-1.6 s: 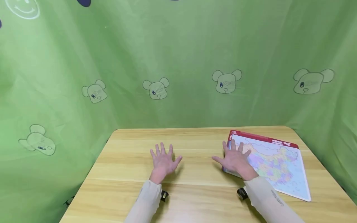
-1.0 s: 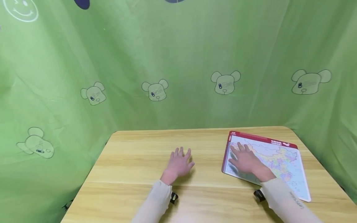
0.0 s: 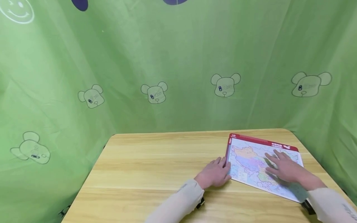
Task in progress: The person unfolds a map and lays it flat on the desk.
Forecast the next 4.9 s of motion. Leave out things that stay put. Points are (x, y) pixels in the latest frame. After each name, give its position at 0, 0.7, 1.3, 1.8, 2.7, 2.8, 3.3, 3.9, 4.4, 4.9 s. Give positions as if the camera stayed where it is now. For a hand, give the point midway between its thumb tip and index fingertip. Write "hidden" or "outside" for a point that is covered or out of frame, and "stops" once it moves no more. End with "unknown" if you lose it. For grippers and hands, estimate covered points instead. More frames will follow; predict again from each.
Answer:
folding map with red border: (266, 165) (266, 166) (266, 166) (262, 166) (251, 165) (249, 165) (244, 165) (237, 165) (232, 165) (228, 165)
left hand: (239, 168) (246, 172) (246, 176) (242, 176) (232, 178) (230, 178) (226, 179) (221, 179) (215, 179) (212, 176)
right hand: (272, 161) (283, 167) (286, 169) (281, 169) (270, 169) (268, 170) (263, 169) (257, 169) (251, 168) (247, 168)

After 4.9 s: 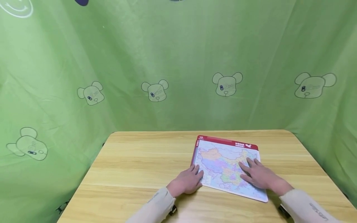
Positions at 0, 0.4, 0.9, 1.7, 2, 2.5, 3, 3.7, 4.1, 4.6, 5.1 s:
folding map with red border: (228, 165) (224, 166) (218, 165) (212, 166) (209, 166) (205, 166) (201, 166) (197, 166) (196, 166) (193, 165) (192, 165)
right hand: (247, 169) (243, 168) (237, 167) (231, 167) (228, 167) (224, 167) (221, 167) unknown

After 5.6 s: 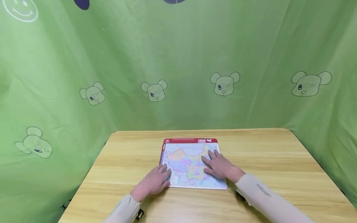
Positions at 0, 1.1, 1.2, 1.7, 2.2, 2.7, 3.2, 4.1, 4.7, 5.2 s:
left hand: (180, 174) (182, 171) (182, 171) (183, 173) (183, 175) (185, 177) (186, 178) (191, 182) (188, 172) (183, 165)
right hand: (211, 162) (216, 174) (216, 174) (216, 171) (215, 168) unknown

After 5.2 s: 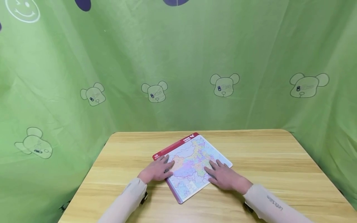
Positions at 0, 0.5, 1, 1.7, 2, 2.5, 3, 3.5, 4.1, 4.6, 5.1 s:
left hand: (183, 166) (183, 168) (183, 170) (185, 172) (185, 173) (186, 175) (187, 176) (188, 178) (190, 179) (188, 174) (183, 171)
right hand: (215, 171) (215, 170) (215, 168) (214, 164) stops

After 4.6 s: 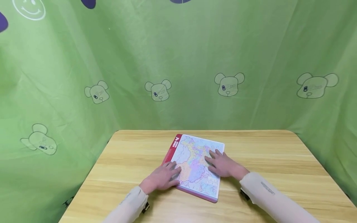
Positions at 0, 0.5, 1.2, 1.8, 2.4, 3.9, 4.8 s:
folding map with red border: (194, 166) (194, 166) (194, 166) (192, 164) (189, 163) (183, 161) (182, 161)
right hand: (215, 161) (214, 174) (214, 178) unknown

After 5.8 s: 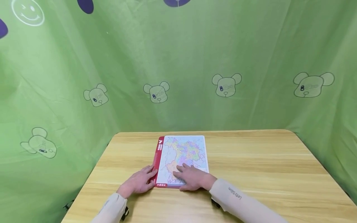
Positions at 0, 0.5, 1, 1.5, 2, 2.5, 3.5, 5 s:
folding map with red border: (181, 162) (181, 161) (181, 161) (181, 160) (182, 158) (187, 154) (199, 152) (212, 152)
right hand: (184, 180) (185, 177) (185, 178) (188, 175) (194, 169) (207, 160) (233, 150) (264, 158)

